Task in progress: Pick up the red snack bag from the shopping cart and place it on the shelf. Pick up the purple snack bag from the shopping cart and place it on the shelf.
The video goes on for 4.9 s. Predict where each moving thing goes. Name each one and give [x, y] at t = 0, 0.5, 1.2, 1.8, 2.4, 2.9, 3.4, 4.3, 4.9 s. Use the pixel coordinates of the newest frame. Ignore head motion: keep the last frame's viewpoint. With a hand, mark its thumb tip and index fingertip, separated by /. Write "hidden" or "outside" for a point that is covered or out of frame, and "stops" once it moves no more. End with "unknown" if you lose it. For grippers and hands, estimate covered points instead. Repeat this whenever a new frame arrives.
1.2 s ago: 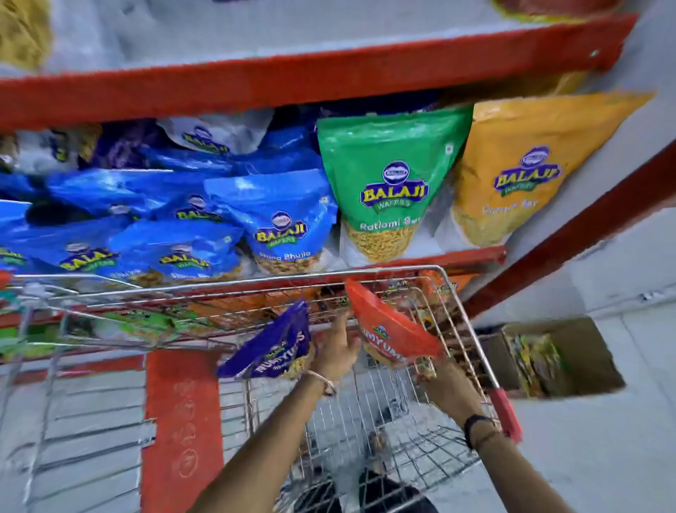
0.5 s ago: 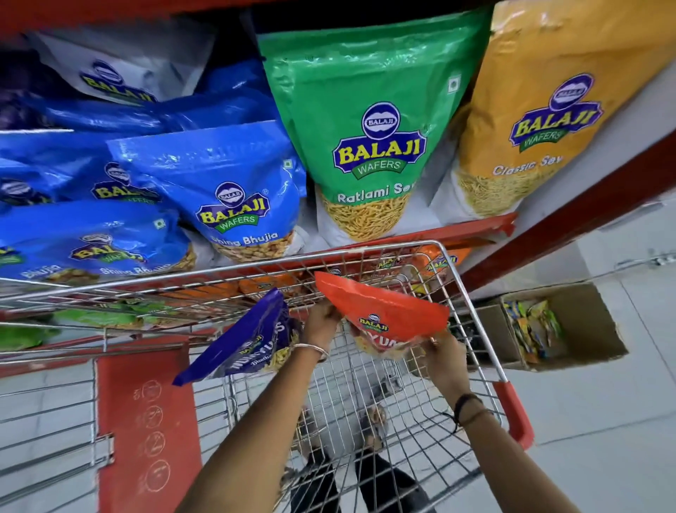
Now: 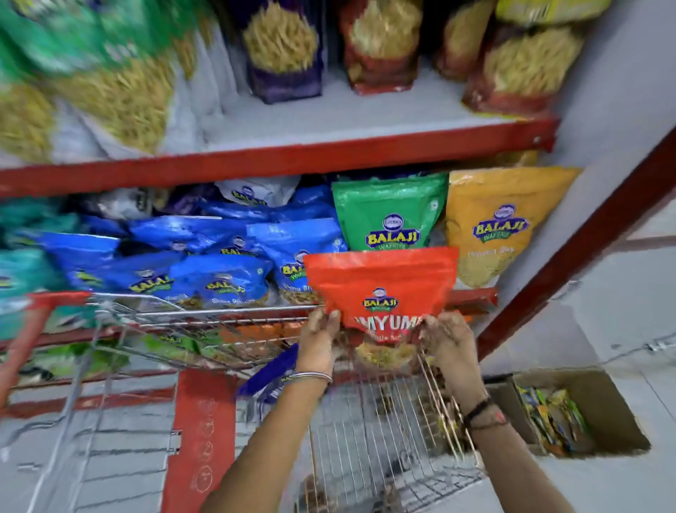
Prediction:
red Numyums snack bag: [382, 305] [422, 45] outside [416, 11] stops
purple Numyums snack bag: [270, 376] [270, 376] [270, 376] [270, 376] [270, 376] [280, 374] [292, 376] [289, 319] [204, 35]
left hand: [338, 314]/[342, 309] [325, 101]/[331, 102] [346, 5]/[352, 4] [341, 18]/[360, 48] [349, 74]/[366, 89] [262, 365]/[238, 356] [277, 399]/[278, 400] [256, 332]/[263, 335] [159, 87]/[166, 94]
right hand: [427, 316]/[432, 326] [511, 86]/[526, 94] [462, 1]/[466, 1] [493, 16]/[443, 56] [499, 55]/[455, 88] [345, 339]/[346, 352] [324, 372]/[318, 360] [326, 323]/[331, 323] [322, 65]/[327, 68]

